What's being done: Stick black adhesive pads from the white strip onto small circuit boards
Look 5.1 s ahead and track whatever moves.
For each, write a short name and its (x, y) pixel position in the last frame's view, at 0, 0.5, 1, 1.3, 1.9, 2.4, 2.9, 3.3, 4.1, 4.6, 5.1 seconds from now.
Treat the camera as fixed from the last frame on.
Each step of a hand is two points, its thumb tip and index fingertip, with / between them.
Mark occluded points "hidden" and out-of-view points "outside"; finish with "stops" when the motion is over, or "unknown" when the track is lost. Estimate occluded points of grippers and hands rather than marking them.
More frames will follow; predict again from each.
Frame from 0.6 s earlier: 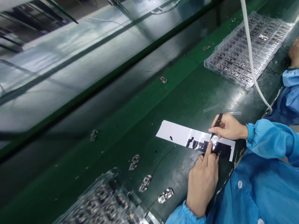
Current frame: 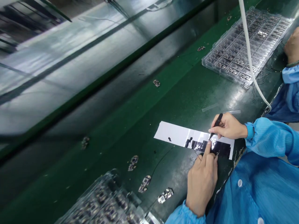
black tweezers: (216, 125) (210, 124) (207, 123) (209, 120) (202, 123) (200, 127) (200, 128) (200, 128) (207, 112) (203, 112) (205, 114)
small circuit board: hidden (195, 150) (192, 152) (168, 159) (188, 144) (188, 143) (189, 143) (190, 143) (173, 146) (73, 151) (68, 156)
left hand: (215, 159)/(214, 162) (201, 153)/(199, 149) (199, 153)/(189, 149) (174, 156)/(168, 153) (194, 146)/(194, 144) (193, 146)/(193, 141) (193, 147)/(192, 140) (192, 146)/(193, 141) (174, 149)/(174, 143) (69, 141)/(73, 143) unknown
right hand: (206, 134)/(213, 130) (200, 130)/(207, 126) (198, 126)/(205, 125) (200, 122)/(206, 122) (190, 130)/(199, 126) (187, 135)/(196, 130) (187, 135)/(195, 132) (188, 138)/(194, 134) (194, 118)/(201, 117) (194, 117)/(200, 118) (197, 118)/(201, 119)

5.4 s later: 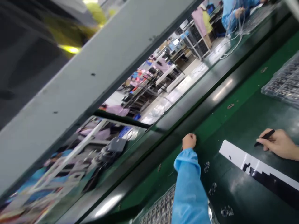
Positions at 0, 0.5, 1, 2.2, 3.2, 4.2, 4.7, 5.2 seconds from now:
black tweezers: (264, 138) (268, 133) (281, 154) (289, 130) (268, 155) (270, 129) (271, 133) (265, 130)
small circuit board: (173, 158) (163, 170) stops
small circuit board: hidden hidden hidden (257, 171) (263, 174) (203, 144) (203, 148) (203, 154)
small circuit board: (230, 106) (230, 106) (230, 106) (230, 106) (230, 106) (230, 106) (207, 129) (188, 126)
left hand: (196, 131)/(193, 131) (233, 162)/(231, 154) (279, 194)/(280, 195) (262, 176)/(261, 174) (266, 178)/(269, 179) (204, 143)/(203, 144) (207, 127)/(205, 126) (187, 122)/(189, 124)
right hand: (258, 140)/(261, 141) (259, 138)/(264, 135) (270, 159)/(277, 156) (281, 131)/(285, 132) (259, 165)/(264, 159) (261, 133)/(265, 131) (262, 136)/(265, 135) (256, 133)/(260, 132)

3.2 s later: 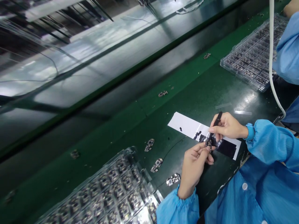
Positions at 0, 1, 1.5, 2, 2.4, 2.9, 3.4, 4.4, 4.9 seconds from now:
black tweezers: (215, 124) (221, 102) (222, 106) (217, 104) (223, 109) (226, 124) stops
small circuit board: (209, 142) (136, 123) (121, 132) (95, 146) (54, 169) stops
small circuit board: (163, 94) (163, 94) (141, 101) (64, 72) (215, 155) hidden hidden (221, 149) (222, 150)
left hand: (212, 146)/(214, 147) (139, 121)/(139, 123) (150, 103)/(147, 102) (98, 88)/(104, 92) (209, 163)/(211, 160) (220, 157)/(221, 159) stops
right hand: (205, 134)/(212, 129) (212, 105)/(217, 104) (213, 108)/(217, 109) (208, 106)/(213, 107) (213, 114)/(218, 110) (217, 131)/(223, 127) stops

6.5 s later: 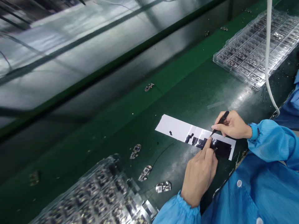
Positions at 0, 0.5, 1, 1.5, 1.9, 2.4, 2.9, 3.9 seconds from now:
black tweezers: (220, 123) (219, 122) (214, 118) (207, 121) (205, 125) (205, 126) stops
small circuit board: (215, 150) (216, 149) (203, 149) (183, 148) (177, 149) (178, 148) (184, 144) (188, 142)
left hand: (213, 155)/(214, 160) (212, 155)/(213, 161) (214, 156)/(214, 162) (200, 143)/(199, 140) (198, 143)/(198, 140) (196, 143)/(194, 141) (196, 143)/(194, 140) (196, 143)/(193, 145)
right hand: (210, 130)/(217, 127) (209, 126)/(216, 123) (203, 122)/(212, 121) (197, 123)/(205, 123) (195, 127)/(204, 126) (194, 130)/(204, 127) (194, 131)/(202, 128) (194, 134)/(202, 131)

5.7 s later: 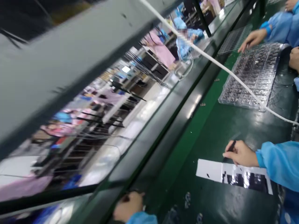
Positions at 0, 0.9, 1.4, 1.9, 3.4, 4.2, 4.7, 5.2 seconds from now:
black tweezers: (230, 150) (240, 148) (240, 145) (237, 152) (239, 159) (239, 157) (240, 149) (241, 149)
small circuit board: hidden hidden (242, 185) (227, 179) (233, 173) (233, 174) (176, 177) hidden
right hand: (221, 153)/(226, 151) (235, 157)/(238, 150) (233, 151)/(239, 147) (231, 160)/(236, 153) (235, 168)/(237, 165) (233, 168)/(237, 161) (234, 157)/(236, 156) (234, 155)/(235, 155)

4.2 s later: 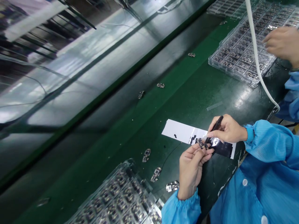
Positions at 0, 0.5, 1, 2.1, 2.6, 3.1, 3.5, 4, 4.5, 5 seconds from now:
black tweezers: (214, 129) (218, 122) (218, 122) (219, 125) (219, 125) (219, 125) (215, 121) (205, 110) (203, 105) (199, 120)
small circuit board: (202, 144) (115, 136) hidden (79, 173) stops
small circuit board: (141, 95) (141, 95) (141, 95) (141, 95) (141, 95) (141, 95) (141, 95) (88, 126) (130, 133) (185, 142)
left hand: (207, 147)/(205, 145) (134, 137)/(136, 136) (109, 144)/(101, 143) (218, 150)/(215, 141) (217, 150)/(214, 141) (216, 149)/(214, 141) (211, 152)/(212, 145) (109, 123)/(106, 125) unknown
right hand: (204, 138)/(210, 133) (208, 128)/(210, 128) (209, 127)/(209, 126) (210, 132)/(217, 130) (211, 132)/(217, 128) (210, 134)/(216, 129) (203, 126)/(212, 124) (192, 117)/(200, 117) (191, 110)/(200, 112) (188, 123)/(198, 122)

